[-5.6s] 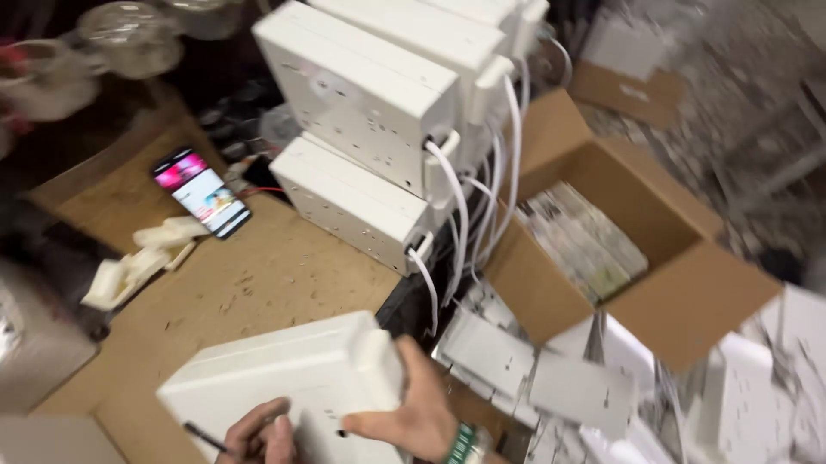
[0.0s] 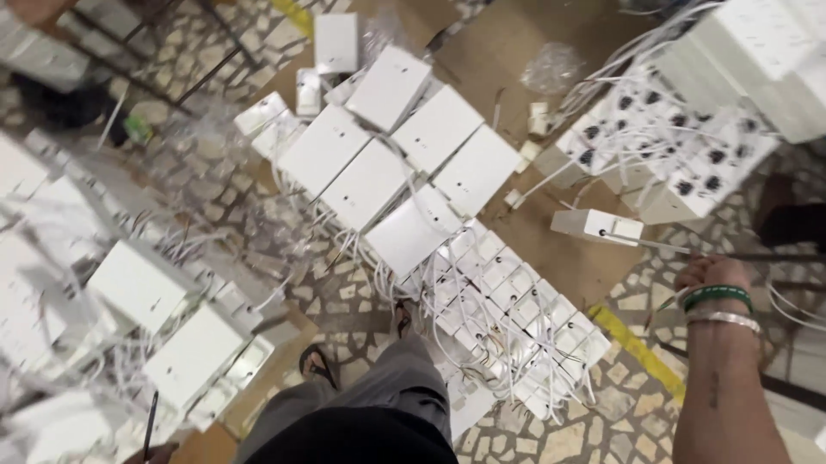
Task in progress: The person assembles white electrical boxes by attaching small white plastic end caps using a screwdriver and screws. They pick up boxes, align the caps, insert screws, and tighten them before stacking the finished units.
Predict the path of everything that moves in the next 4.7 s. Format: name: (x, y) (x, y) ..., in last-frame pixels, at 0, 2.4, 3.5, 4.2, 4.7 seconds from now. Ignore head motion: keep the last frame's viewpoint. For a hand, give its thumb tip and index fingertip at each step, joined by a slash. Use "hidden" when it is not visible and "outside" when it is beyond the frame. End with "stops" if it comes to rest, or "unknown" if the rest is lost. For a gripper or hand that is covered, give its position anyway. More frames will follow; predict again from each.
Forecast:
left hand: (180, 432)/(184, 432) outside outside outside outside
right hand: (712, 251)/(699, 253) outside outside outside outside

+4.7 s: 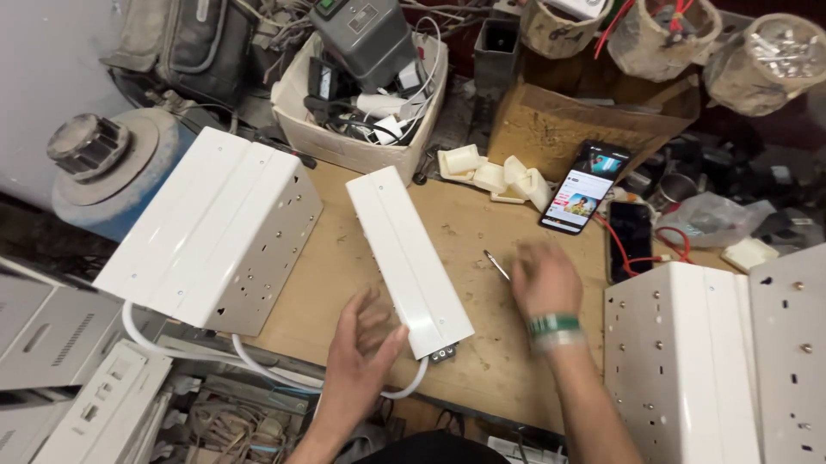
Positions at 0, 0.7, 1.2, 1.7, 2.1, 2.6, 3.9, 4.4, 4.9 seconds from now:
red-handled screwdriver: (506, 273) (509, 308) (509, 308) (509, 308) (509, 308) (541, 310) hidden hidden (578, 411)
white plastic end cap: hidden (500, 220) (416, 380) (354, 346) (358, 347) (377, 342) hidden hidden (524, 424)
clear plastic bag of screws: (712, 219) (712, 219) (712, 219) (712, 219) (712, 219) (712, 219) outside (759, 212) (650, 197)
left hand: (405, 335)/(368, 288) (340, 361)/(334, 339) (402, 392)/(415, 362) (341, 357)/(347, 328) (347, 360)/(356, 332) (359, 339)/(368, 323) (811, 250)/outside unknown
right hand: (516, 263)/(523, 250) (511, 241)/(515, 239) (500, 369)/(518, 344) (413, 347)/(478, 295) (400, 350)/(464, 293) (546, 342)/(560, 321) unknown

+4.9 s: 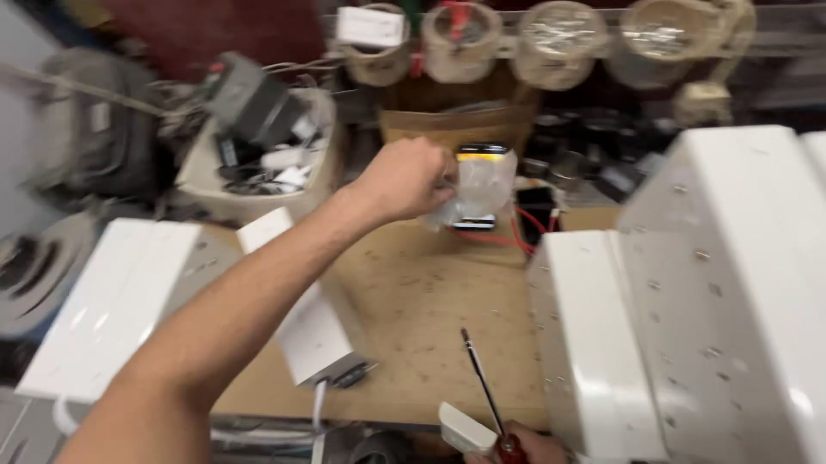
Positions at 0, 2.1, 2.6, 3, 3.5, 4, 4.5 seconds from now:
red-handled screwdriver: (490, 402) hidden hidden hidden (404, 384) (436, 387) (453, 390)
white plastic end cap: (466, 429) hidden hidden hidden (404, 406) (425, 408) (440, 413)
clear plastic bag of screws: (475, 187) (340, 228) (340, 228) (340, 228) (366, 239) (391, 218) (382, 220)
red cable: (516, 232) (347, 183) (147, 82) (250, 139) (270, 152) stops
left hand: (442, 191)/(440, 182) (313, 153)/(323, 145) (66, 35)/(81, 28) (193, 135)/(202, 110) (378, 234)/(369, 231) (380, 221)/(393, 217) (373, 233)/(382, 225)

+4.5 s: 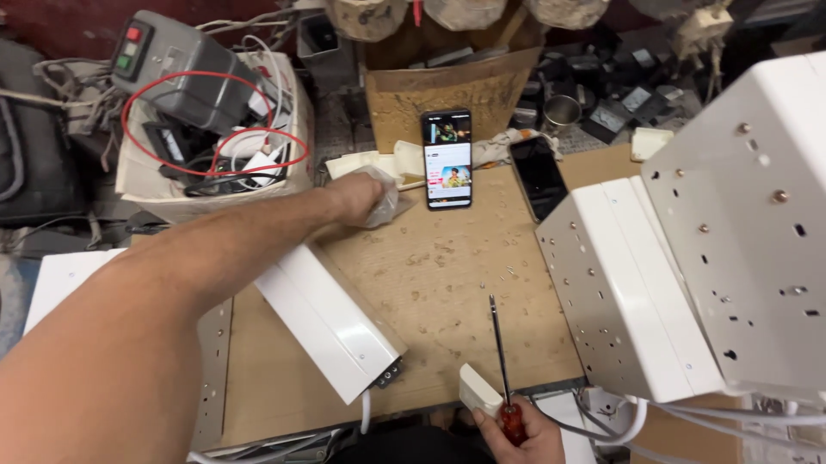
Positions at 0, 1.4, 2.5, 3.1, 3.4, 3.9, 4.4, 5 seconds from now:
white electrical box with cord: (325, 320) (325, 320) (325, 320) (325, 320) (325, 320) (305, 335) (290, 337) (320, 327)
red-handled screwdriver: (503, 371) (544, 403) (550, 384) (454, 366) (439, 361) stops
white plastic end cap: (480, 391) (528, 435) (493, 419) outside outside outside outside (340, 450)
left hand: (370, 216)/(378, 205) (497, 267)/(496, 267) (485, 433)/(482, 409) outside outside outside/(288, 459) (280, 443)/(261, 390) (338, 405)/(286, 358)
right hand: (478, 414)/(482, 400) (539, 462)/(541, 449) (538, 417)/(533, 408) (467, 404)/(473, 373) (393, 418)/(416, 368) (323, 403)/(369, 333) (382, 375)/(350, 374) (439, 353)/(441, 339)

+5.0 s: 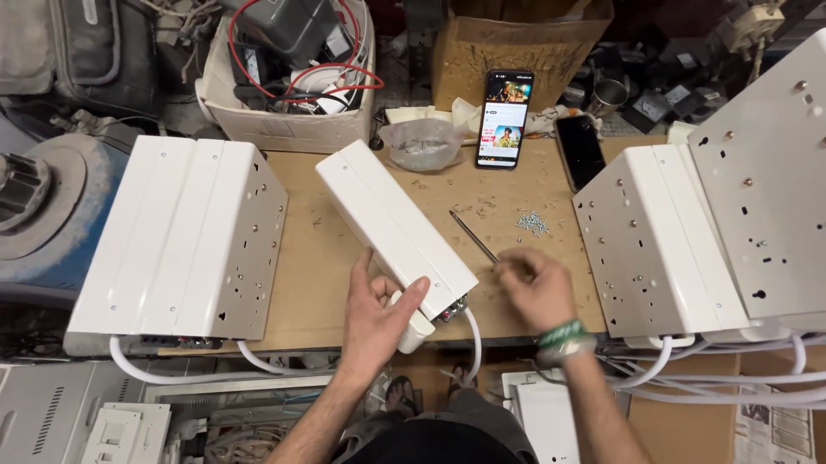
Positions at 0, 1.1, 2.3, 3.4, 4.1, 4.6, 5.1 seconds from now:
right hand: (503, 268)/(503, 259) (510, 141)/(510, 149) (515, 144)/(512, 145) (509, 156)/(510, 142) (507, 163)/(509, 146) (510, 150)/(508, 146) (514, 146)/(511, 145)

